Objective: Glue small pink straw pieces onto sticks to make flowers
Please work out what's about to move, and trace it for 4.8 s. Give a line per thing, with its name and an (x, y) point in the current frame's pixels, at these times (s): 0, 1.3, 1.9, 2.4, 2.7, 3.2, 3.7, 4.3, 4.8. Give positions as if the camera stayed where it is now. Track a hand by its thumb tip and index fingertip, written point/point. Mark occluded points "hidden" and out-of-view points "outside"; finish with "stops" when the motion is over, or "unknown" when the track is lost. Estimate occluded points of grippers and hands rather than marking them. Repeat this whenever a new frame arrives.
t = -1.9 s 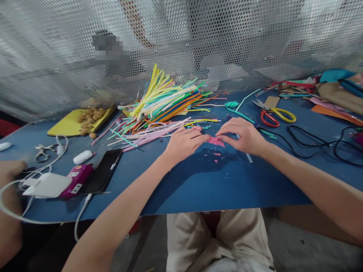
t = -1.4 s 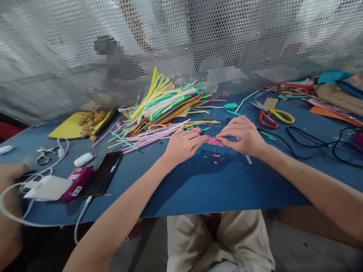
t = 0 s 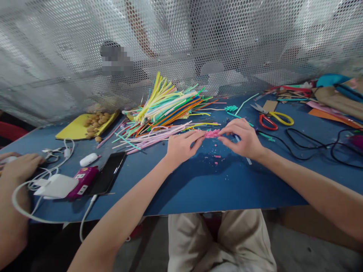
pink straw flower: (212, 134) (211, 130) (212, 131) (211, 131) (211, 131) (211, 132) (215, 149) stops
left hand: (202, 139)/(205, 133) (202, 136)/(202, 132) (203, 136)/(204, 133) (202, 136)/(203, 132) (202, 136)/(203, 132) (201, 137)/(203, 133) (203, 145)/(208, 143) (204, 147)/(208, 146) (203, 148)/(208, 147)
right hand: (221, 138)/(220, 137) (221, 134)/(222, 131) (217, 136)/(221, 136) (218, 135)/(220, 136) (218, 135)/(220, 136) (222, 135)/(221, 130) (221, 138)/(214, 139) (217, 147)/(217, 149) (216, 146)/(218, 148)

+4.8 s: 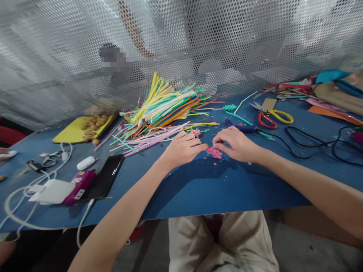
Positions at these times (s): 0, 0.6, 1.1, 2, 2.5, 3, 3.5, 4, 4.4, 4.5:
pink straw flower: (214, 152) (214, 152) (210, 144) (211, 147) (216, 135) (210, 144) (210, 150) (209, 149) (214, 142) (214, 141)
left hand: (201, 149)/(207, 148) (202, 148)/(206, 147) (200, 145)/(204, 143) (202, 146)/(204, 146) (206, 146)/(207, 146) (205, 139)/(205, 141) (207, 143)/(207, 145) (206, 142)/(206, 145) (194, 132)/(192, 137) (192, 131)/(190, 138)
right hand: (214, 147)/(216, 149) (214, 147)/(216, 147) (215, 147)/(213, 145) (213, 146)/(215, 146) (219, 132)/(221, 135) (213, 143)/(215, 144) (211, 146)/(212, 148) (212, 143)/(213, 146) (215, 137)/(217, 141) (216, 136)/(217, 140)

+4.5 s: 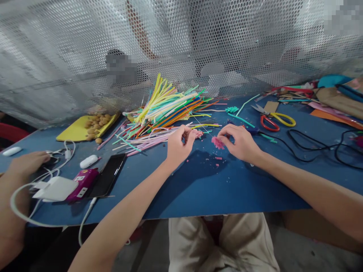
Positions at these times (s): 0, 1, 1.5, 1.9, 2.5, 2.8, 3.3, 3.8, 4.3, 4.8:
pink straw flower: (217, 142) (211, 136) (208, 134) (202, 129) (211, 144) stops
small pink straw piece: (218, 158) (218, 158) (218, 158) (218, 158) (223, 139) (224, 126) hidden hidden hidden hidden
left hand: (195, 132)/(193, 138) (201, 138)/(202, 134) (199, 135)/(200, 134) (193, 132)/(195, 131) (205, 149)/(207, 142) (202, 148)/(205, 139) (205, 150)/(202, 144) (209, 151)/(207, 147) (180, 136)/(178, 134) (180, 136)/(179, 131)
right hand: (219, 137)/(220, 141) (225, 130)/(226, 133) (221, 149)/(222, 150) (219, 162)/(221, 159) (224, 139)/(225, 141) (225, 132)/(225, 128) (216, 150)/(208, 130) (216, 151)/(206, 133) (221, 147)/(211, 148) (220, 149)/(212, 146)

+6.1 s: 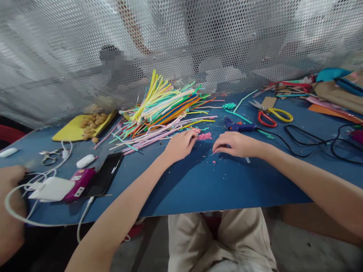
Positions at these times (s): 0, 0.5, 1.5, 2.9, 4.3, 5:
pink straw flower: (204, 136) (204, 135) (205, 141) hidden (206, 144) (206, 144)
dark blue hot glue gun: (235, 126) (235, 128) (235, 117) (219, 141) (233, 131) (232, 132)
small pink straw piece: (214, 153) (221, 154) (221, 154) (214, 148) (202, 133) (204, 134)
left hand: (196, 139)/(196, 139) (195, 138)/(198, 135) (196, 141)/(199, 140) (211, 151)/(210, 147) (201, 137)/(201, 137) (201, 138)/(202, 138)
right hand: (216, 151)/(215, 154) (226, 130)/(223, 132) (235, 126)/(239, 123) (216, 149)/(220, 146) (239, 127)/(234, 145) (238, 131)/(235, 146)

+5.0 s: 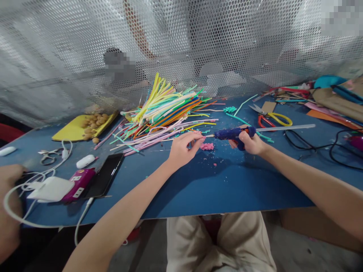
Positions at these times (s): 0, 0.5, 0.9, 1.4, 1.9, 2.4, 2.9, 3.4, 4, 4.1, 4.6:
dark blue hot glue gun: (234, 135) (234, 135) (233, 127) (232, 133) stops
small pink straw piece: (205, 137) (205, 136) (207, 140) (209, 142) (213, 149) (218, 137) (218, 136) (219, 138) (219, 140) (219, 140) hidden
left hand: (203, 141)/(203, 140) (203, 141)/(203, 140) (204, 142)/(207, 143) (207, 143)/(207, 144) (214, 149)/(210, 151) (206, 145)/(205, 142) (205, 151)/(203, 148) (200, 143)/(202, 142) stops
right hand: (239, 134)/(237, 149) (238, 133)/(238, 148) (230, 123)/(232, 138) (223, 133)/(220, 129) (214, 152)/(212, 149) (221, 139)/(220, 138) (223, 136)/(219, 137) (222, 140)/(219, 133) (221, 141)/(220, 133) (221, 142)/(220, 134) (222, 142)/(221, 129)

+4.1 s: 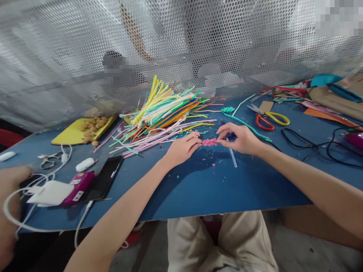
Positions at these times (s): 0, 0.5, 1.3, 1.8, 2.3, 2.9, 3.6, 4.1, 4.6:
pink straw flower: (209, 142) (209, 142) (209, 141) (209, 141) (209, 139) (210, 138) (204, 133) (206, 135) (208, 136)
left hand: (200, 145)/(203, 144) (199, 146)/(202, 145) (199, 145)/(201, 145) (199, 145)/(201, 145) (198, 143)/(200, 143) (200, 143)/(201, 141) (194, 138)/(196, 138) (196, 140)/(199, 138) (198, 142)/(200, 140)
right hand: (219, 142)/(218, 134) (220, 143)/(218, 129) (221, 141)/(217, 128) (220, 141)/(218, 129) (222, 139)/(219, 136) (218, 138)/(218, 139) (232, 118)/(233, 121) (254, 102)/(252, 104) (234, 119)/(231, 105)

